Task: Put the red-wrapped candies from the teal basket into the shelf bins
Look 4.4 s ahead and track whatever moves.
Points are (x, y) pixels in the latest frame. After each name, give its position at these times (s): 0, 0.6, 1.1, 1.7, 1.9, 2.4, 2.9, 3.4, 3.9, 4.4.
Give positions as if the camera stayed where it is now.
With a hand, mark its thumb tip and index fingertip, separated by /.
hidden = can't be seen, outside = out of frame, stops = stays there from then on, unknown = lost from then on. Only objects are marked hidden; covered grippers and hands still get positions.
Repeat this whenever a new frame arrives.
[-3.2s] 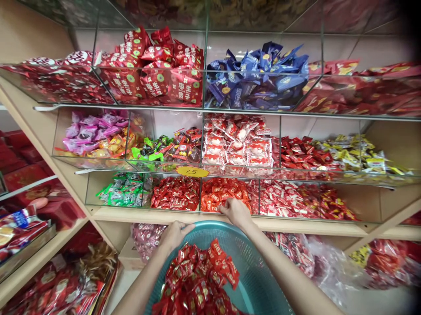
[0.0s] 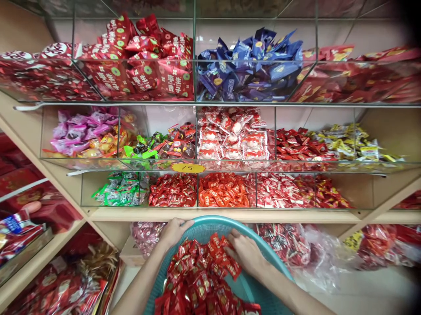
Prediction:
teal plastic basket: (217, 276) (216, 268) (215, 260) (218, 266) (219, 276) (218, 273) (217, 260) (216, 269) (222, 278) (220, 290)
orange-red wrapped candy: hidden hidden hidden (236, 194) (227, 216) (219, 235) hidden hidden hidden hidden
orange-red wrapped candy: hidden hidden hidden hidden hidden hidden hidden hidden (228, 195) (229, 236)
right hand: (228, 246)/(230, 246) (223, 211)/(228, 221) (228, 187)/(229, 183) (236, 191)/(231, 189) (234, 216)/(227, 216) (226, 233)/(221, 236) (226, 197)/(222, 197) (224, 198)/(222, 194) (224, 195)/(224, 194) (231, 241)/(229, 236)

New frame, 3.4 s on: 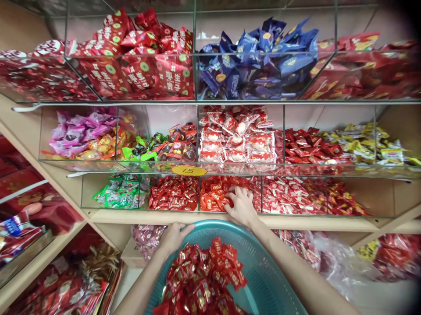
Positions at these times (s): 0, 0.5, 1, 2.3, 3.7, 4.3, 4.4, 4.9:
teal plastic basket: (217, 278) (223, 290) (221, 303) (222, 287) (221, 299) (221, 289) (220, 286) (219, 278)
orange-red wrapped candy: hidden (230, 199) (231, 244) hidden hidden hidden hidden hidden
right hand: (227, 203)/(225, 197) (227, 199)/(227, 198) (233, 250)/(231, 244) (230, 196)/(235, 195) (223, 239)/(224, 247) (220, 215)/(222, 222) (221, 204)/(225, 207) (222, 201)/(224, 206)

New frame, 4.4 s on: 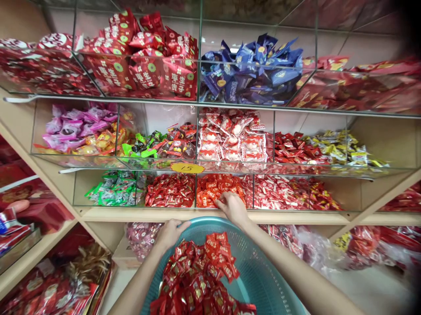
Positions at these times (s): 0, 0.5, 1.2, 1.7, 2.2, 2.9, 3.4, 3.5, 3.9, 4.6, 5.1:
teal plastic basket: (214, 277) (214, 269) (215, 278) (212, 274) (215, 269) (215, 268) (215, 265) (215, 263) (214, 261) (215, 285) (214, 288)
orange-red wrapped candy: hidden (220, 197) (226, 237) hidden hidden hidden hidden hidden hidden hidden hidden
orange-red wrapped candy: hidden hidden hidden hidden hidden hidden hidden hidden hidden (224, 233) (223, 248)
right hand: (217, 200)/(220, 203) (217, 198)/(218, 202) (224, 237)/(224, 241) (215, 232)/(215, 233) (230, 191)/(232, 192) (232, 190)/(233, 189) (223, 190)/(225, 184) (217, 186)/(215, 179) (214, 184)/(209, 177) (224, 235)/(223, 233) (223, 255)/(227, 257)

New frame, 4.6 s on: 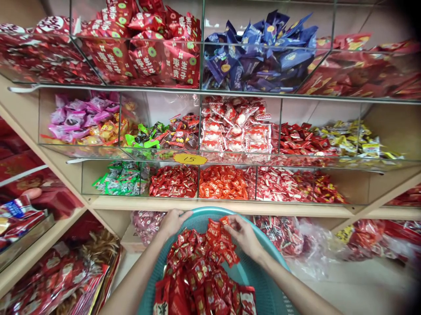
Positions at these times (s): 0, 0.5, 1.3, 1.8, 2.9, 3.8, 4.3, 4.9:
teal plastic basket: (216, 270) (215, 272) (215, 273) (216, 270) (212, 256) (210, 258) (215, 269) (215, 270)
orange-red wrapped candy: (225, 222) (224, 236) hidden hidden hidden hidden hidden hidden
orange-red wrapped candy: hidden hidden hidden hidden hidden (211, 186) (218, 229) (217, 233)
left hand: (192, 213)/(185, 224) (192, 212)/(187, 221) (192, 213)/(186, 222) (191, 212)/(185, 224) (200, 210)/(187, 215) (200, 211)/(187, 218) stops
right hand: (225, 224)/(225, 222) (224, 243)/(228, 245) (226, 244)/(225, 244) (271, 241)/(269, 233) unknown

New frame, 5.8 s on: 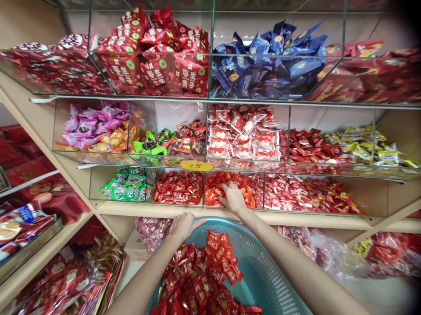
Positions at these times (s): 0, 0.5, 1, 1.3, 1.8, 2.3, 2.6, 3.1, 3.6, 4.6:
teal plastic basket: (222, 277) (223, 277) (222, 285) (223, 287) (222, 294) (221, 291) (221, 287) (222, 284) (222, 269) (224, 285)
orange-red wrapped candy: hidden hidden (224, 192) (229, 190) (219, 232) (217, 236) hidden hidden hidden hidden
orange-red wrapped candy: hidden hidden hidden hidden hidden hidden hidden hidden (220, 195) (218, 233)
right hand: (221, 196)/(219, 188) (220, 194)/(219, 190) (222, 194)/(222, 194) (226, 191)/(226, 190) (227, 232)/(221, 231) (225, 235)/(222, 237) (221, 227)/(220, 227) (214, 196)/(214, 194) (216, 195)/(220, 196) (228, 242)/(224, 247)

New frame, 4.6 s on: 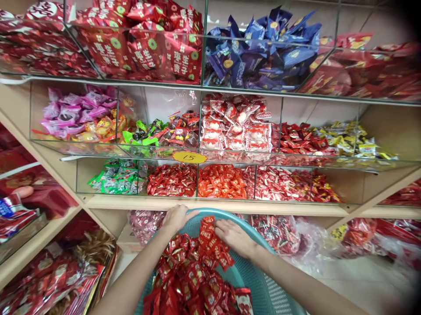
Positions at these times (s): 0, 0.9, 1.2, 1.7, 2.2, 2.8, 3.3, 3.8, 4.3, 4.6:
teal plastic basket: (216, 271) (212, 260) (213, 264) (215, 270) (214, 270) (214, 267) (212, 249) (213, 250) stops
orange-red wrapped candy: hidden hidden (212, 189) (218, 222) (207, 221) hidden hidden hidden hidden hidden
right hand: (220, 232)/(216, 236) (203, 191)/(207, 194) (209, 189)/(209, 195) (226, 221)/(225, 229) (212, 219)/(212, 226) (228, 221)/(227, 227) (222, 216)/(222, 216) (231, 180)/(235, 177) (232, 179)/(234, 180) (236, 182)/(235, 179)

